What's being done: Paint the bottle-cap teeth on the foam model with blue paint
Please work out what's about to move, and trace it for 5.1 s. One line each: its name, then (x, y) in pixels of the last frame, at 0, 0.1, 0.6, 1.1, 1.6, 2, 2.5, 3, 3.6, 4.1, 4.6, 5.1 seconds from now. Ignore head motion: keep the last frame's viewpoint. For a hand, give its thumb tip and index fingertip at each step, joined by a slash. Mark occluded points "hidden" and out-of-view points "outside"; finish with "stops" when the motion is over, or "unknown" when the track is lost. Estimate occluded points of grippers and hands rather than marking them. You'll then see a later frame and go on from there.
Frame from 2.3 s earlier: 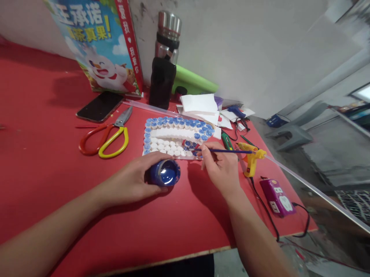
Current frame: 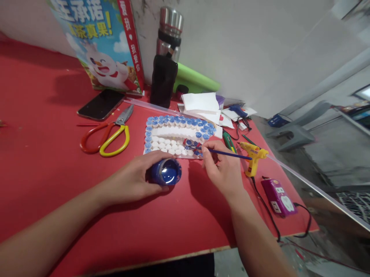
thin blue paintbrush: (222, 152) (221, 152) (221, 153) (222, 153) (226, 152) (224, 152) (225, 152) (228, 149) (227, 145) (229, 146) (225, 146) (226, 145)
right hand: (204, 149)/(202, 152) (203, 149)/(201, 153) (202, 149)/(200, 152) (204, 149)/(201, 155) (206, 148)/(204, 152) (206, 149)/(204, 154) (206, 148)/(204, 153) (209, 146)/(206, 151) (208, 142)/(207, 150) stops

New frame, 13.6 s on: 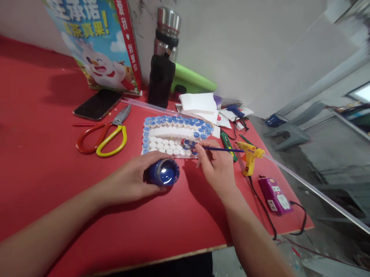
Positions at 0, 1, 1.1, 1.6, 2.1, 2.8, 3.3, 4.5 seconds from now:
small jar of blue paint: (164, 172) (164, 172) (165, 172) (164, 172) (164, 172) (168, 178) stops
thin blue paintbrush: (217, 149) (217, 149) (217, 149) (226, 149) (221, 147) (232, 150) (233, 149) (237, 150)
left hand: (171, 187)/(174, 164) (171, 187)/(174, 164) (171, 187)/(174, 165) (170, 187)/(173, 164) (171, 187)/(173, 165) (173, 193)/(177, 170) (172, 196)/(176, 159) (193, 144)/(189, 155)
right hand: (198, 147)/(196, 149) (199, 147)/(196, 150) (199, 147)/(197, 150) (207, 145)/(205, 150) (203, 146)/(202, 150) (209, 145)/(207, 150) (215, 143)/(212, 151) (215, 147)/(211, 152)

